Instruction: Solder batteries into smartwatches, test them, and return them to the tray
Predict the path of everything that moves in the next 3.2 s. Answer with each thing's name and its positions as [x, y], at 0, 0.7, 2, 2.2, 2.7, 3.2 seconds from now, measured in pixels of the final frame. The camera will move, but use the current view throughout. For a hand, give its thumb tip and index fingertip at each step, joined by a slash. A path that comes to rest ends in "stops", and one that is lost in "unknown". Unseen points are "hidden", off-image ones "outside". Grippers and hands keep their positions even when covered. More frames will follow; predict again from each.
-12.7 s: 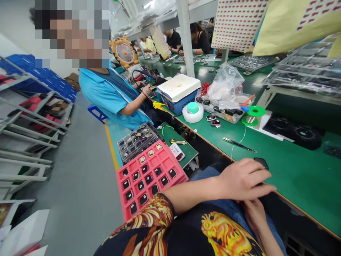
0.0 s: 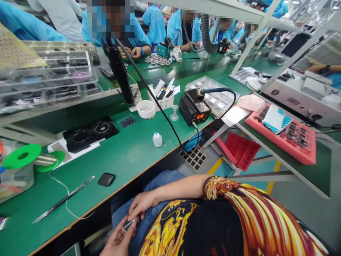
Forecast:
smartwatch with pale case and stickered black screen: [128, 224] [101, 252] outside outside outside outside
left hand: [132, 222]/[127, 218] [115, 251]/[98, 241] outside/[97, 251] outside/[98, 249] [115, 255]/[97, 249] outside
right hand: [122, 228]/[130, 221] [94, 246]/[107, 243] outside/[107, 249] outside/[110, 248] outside/[102, 254] outside

